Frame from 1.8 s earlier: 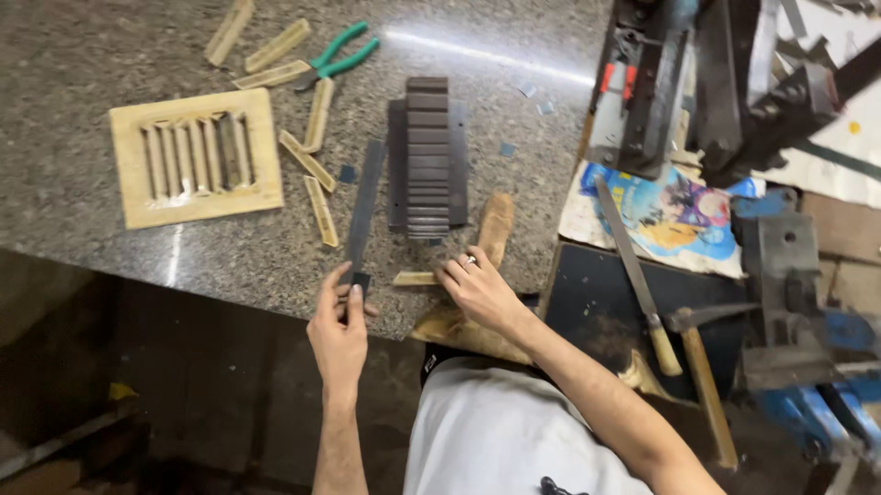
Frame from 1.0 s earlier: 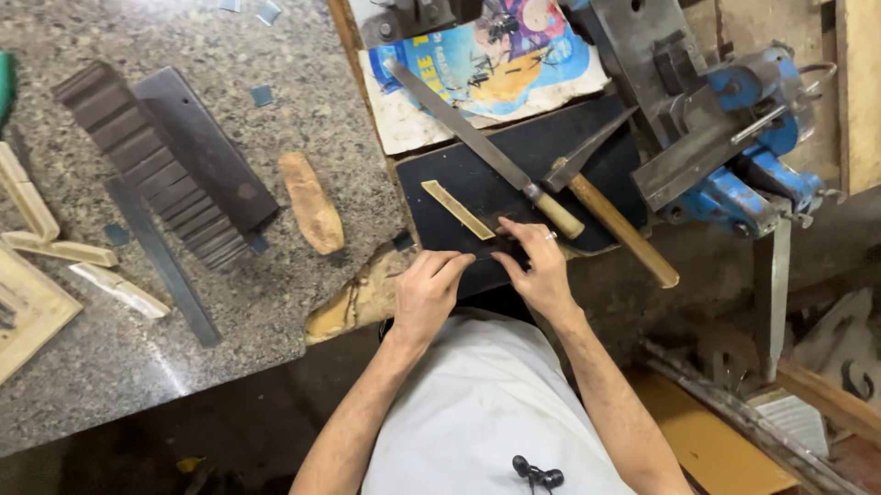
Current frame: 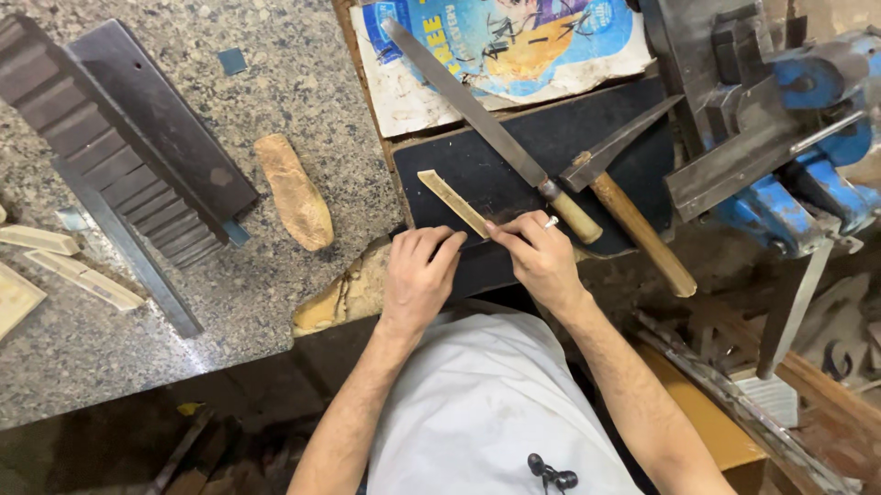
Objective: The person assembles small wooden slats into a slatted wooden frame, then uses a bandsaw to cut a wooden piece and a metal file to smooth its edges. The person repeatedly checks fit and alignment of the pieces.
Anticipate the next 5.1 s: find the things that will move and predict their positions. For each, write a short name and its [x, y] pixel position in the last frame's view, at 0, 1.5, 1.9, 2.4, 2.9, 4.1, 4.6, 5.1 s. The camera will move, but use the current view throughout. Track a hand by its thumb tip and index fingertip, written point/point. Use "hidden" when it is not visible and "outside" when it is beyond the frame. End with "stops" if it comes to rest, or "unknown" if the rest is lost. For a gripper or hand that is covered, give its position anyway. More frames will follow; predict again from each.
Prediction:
long flat dark steel bar: [127, 249] [127, 249] [127, 249] [127, 249] [127, 249] [95, 305] [140, 275] [128, 266]
short blue steel strip: [471, 243] [817, 35] [833, 26] outside [420, 373] [71, 213] [65, 222] [65, 222]
wooden-handled hammer: [632, 221] [632, 221] [632, 221] [632, 221] [632, 221] [632, 221] [632, 221] [679, 195]
long steel lever of the blue bench cutter: [794, 309] [745, 293] [746, 276] [867, 295] hidden hidden [835, 362] [835, 362]
left hand: [457, 252]/[465, 230] [734, 39]/[756, 17] [745, 17]/outside [786, 193]/outside [367, 382]/[375, 373] [91, 351]/[77, 326] [110, 305]/[110, 280] [119, 300]/[118, 271]
right hand: [507, 239]/[489, 227] [782, 373]/[787, 365] [779, 353]/[795, 340] [867, 309]/[878, 281] [458, 268]/[441, 246] [110, 186]/[99, 131] [390, 134]/[404, 87] [665, 216]/[665, 204]

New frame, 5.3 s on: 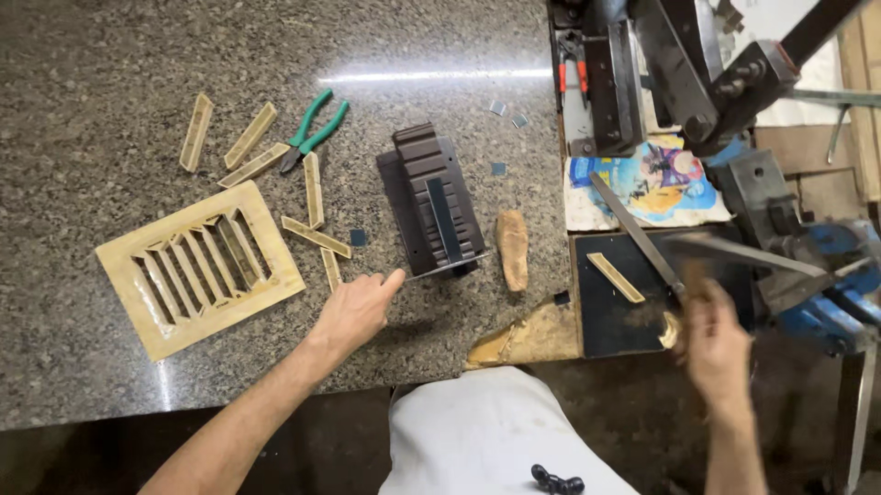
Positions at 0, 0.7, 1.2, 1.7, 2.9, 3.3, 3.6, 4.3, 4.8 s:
long flat dark steel bar: [427, 272] [434, 279] [423, 280] [369, 281] [394, 280] stops
short blue steel strip: [445, 223] [445, 223] [445, 223] [445, 223] [513, 277] [539, 284] [546, 280] [515, 263] [512, 265]
small wooden slat with angled ends: [615, 278] [615, 278] [615, 278] [615, 278] [617, 269] [528, 275] [537, 277] [581, 259] [606, 271]
wooden-handled hammer: [699, 302] [535, 334] [613, 321] [708, 282] [704, 292] stops
left hand: [379, 300]/[394, 277] [386, 298]/[400, 280] [380, 295]/[392, 280] [368, 308]/[355, 301] [517, 295]/[514, 280] [546, 304]/[537, 282] [550, 306]/[544, 284] [519, 289]/[518, 273] [465, 299]/[458, 286]
right hand: [692, 310]/[694, 287] [519, 344]/[520, 296] [612, 327]/[624, 280] [692, 285]/[704, 260] [619, 282]/[626, 271] [559, 304]/[555, 284] [562, 314]/[558, 294] [585, 279]/[587, 268] [511, 259]/[507, 249]

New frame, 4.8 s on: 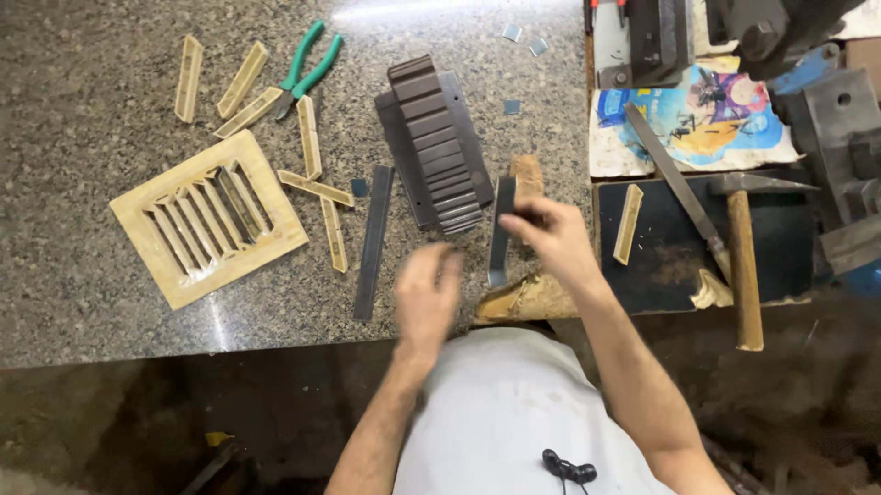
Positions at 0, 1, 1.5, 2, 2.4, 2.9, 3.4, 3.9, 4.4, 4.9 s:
long flat dark steel bar: [373, 243] [422, 247] [431, 239] [433, 235] [441, 235] [413, 237] [376, 232] [358, 242] stops
short blue steel strip: [501, 231] [443, 183] [453, 181] [453, 181] [453, 181] [453, 181] [453, 181] [460, 232] [482, 246] [509, 260]
small wooden slat with angled ends: [628, 224] [628, 224] [628, 224] [628, 224] [628, 224] [628, 224] [628, 224] [628, 224] [599, 226] [540, 236]
wooden-handled hammer: [743, 258] [743, 258] [740, 254] [648, 287] [547, 318] [631, 296] [704, 249] stops
left hand: [454, 265]/[448, 251] [373, 285]/[386, 262] [381, 264]/[393, 246] [383, 265]/[396, 247] [383, 264]/[398, 245] [366, 263]/[374, 244] [370, 266]/[349, 249] [464, 254]/[471, 234] [487, 259]/[484, 233] [509, 280]/[507, 252]
right hand: [504, 223]/[501, 211] [442, 178]/[442, 160] [717, 248]/[766, 246] [643, 288]/[649, 260] [539, 307]/[537, 275] [634, 279]/[648, 241] [538, 255]/[527, 230] [519, 273]/[510, 256] [579, 237]/[616, 226] [537, 269]/[544, 240]

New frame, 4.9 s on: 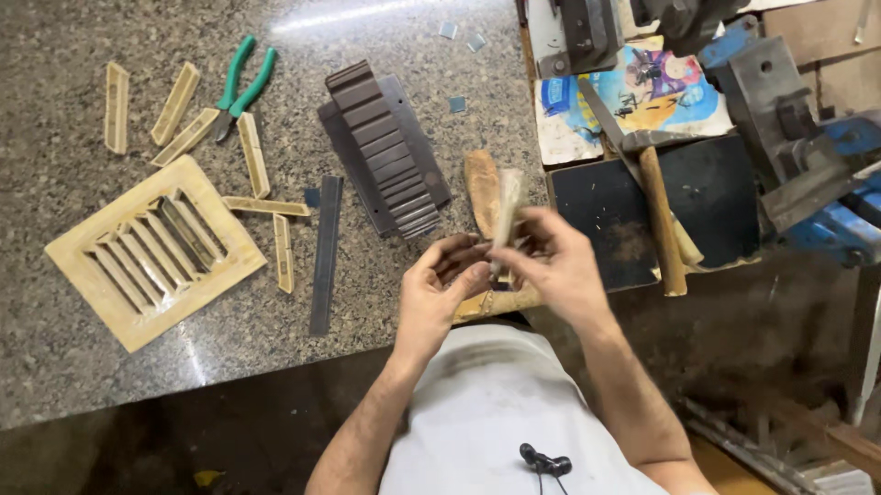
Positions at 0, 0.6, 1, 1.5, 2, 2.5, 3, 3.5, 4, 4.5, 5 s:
short blue steel strip: [475, 247] [472, 244] [473, 248] [408, 239] [464, 217] outside outside outside outside outside [607, 131]
small wooden slat with angled ends: [505, 220] [483, 242] [480, 247] [559, 208] [564, 222] stops
wooden-handled hammer: [661, 212] [661, 212] [661, 212] [661, 212] [689, 224] [857, 200] outside outside outside [700, 241] [675, 219]
left hand: [477, 267]/[473, 239] [485, 270]/[476, 236] [482, 269]/[472, 239] [432, 246]/[431, 240] [487, 232]/[477, 216] outside outside outside outside [769, 11]/outside [625, 159]/[623, 105]
right hand: [504, 253]/[508, 223] [503, 261]/[500, 244] [502, 275]/[498, 254] [570, 220]/[578, 211] [659, 228]/[688, 209] [747, 203]/[758, 185] [816, 102]/[841, 80] [847, 6]/outside [808, 24]/outside [690, 216]/[689, 190] [659, 197]/[675, 182]

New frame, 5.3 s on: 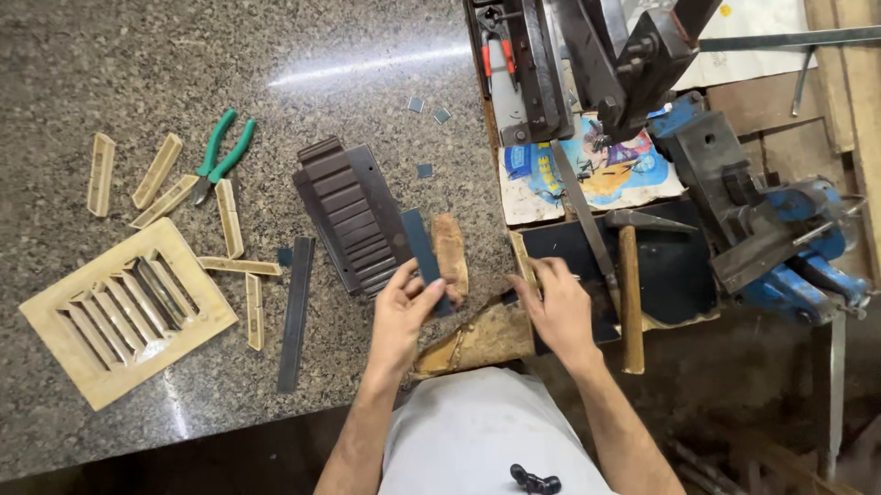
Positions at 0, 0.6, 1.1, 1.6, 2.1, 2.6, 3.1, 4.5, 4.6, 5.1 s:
short blue steel strip: [425, 260] [419, 264] [414, 275] [409, 294] [403, 307] [391, 325] [396, 330] hidden hidden [465, 298]
small wooden slat with angled ends: [526, 267] [471, 255] [447, 283] [432, 289] [424, 304] [426, 334] [425, 335] [479, 288] stops
left hand: [445, 285]/[441, 258] [426, 303]/[438, 258] [418, 315]/[432, 268] [411, 314]/[417, 265] [413, 331]/[420, 289] [424, 365]/[426, 320] [431, 364]/[426, 320] [479, 302]/[484, 290] [478, 303]/[483, 289] [481, 300]/[487, 279]
right hand: [518, 283]/[527, 265] [470, 312]/[472, 285] [452, 339]/[452, 318] [430, 357]/[438, 315] [441, 355]/[445, 328] [446, 378]/[458, 356] [453, 373]/[467, 351] [541, 284]/[563, 262] [575, 276]/[600, 262] [639, 275]/[662, 269]

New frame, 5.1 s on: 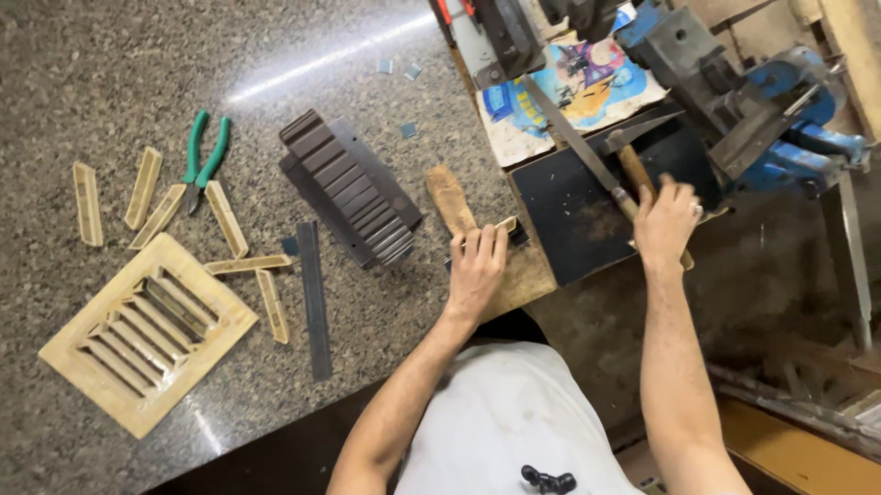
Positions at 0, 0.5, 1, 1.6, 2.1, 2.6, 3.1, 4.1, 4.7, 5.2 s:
short blue steel strip: [482, 249] [507, 247] [512, 233] [719, 205] [784, 186] [789, 195] [794, 193] [791, 197] [751, 188] [565, 258]
small wooden slat with angled ends: [493, 231] [505, 212] [516, 187] stops
wooden-handled hammer: [647, 193] [736, 181] outside outside outside outside outside outside outside [756, 145]
left hand: [497, 247]/[498, 224] [523, 237]/[521, 210] [524, 229]/[522, 206] [712, 211]/[714, 199] [790, 190]/[774, 185] [794, 198]/[778, 193] [799, 198]/[785, 193] [803, 204]/[786, 199] [762, 189]/[751, 188] [575, 262]/[570, 248]
right hand: [641, 187]/[662, 175] [667, 183]/[678, 166] [860, 245]/[845, 226] [867, 270]/[836, 276] [860, 295]/[832, 298] [804, 263]/[809, 259] [811, 254]/[832, 241] [815, 254]/[829, 238] [764, 246]/[747, 204] [667, 184]/[666, 152]

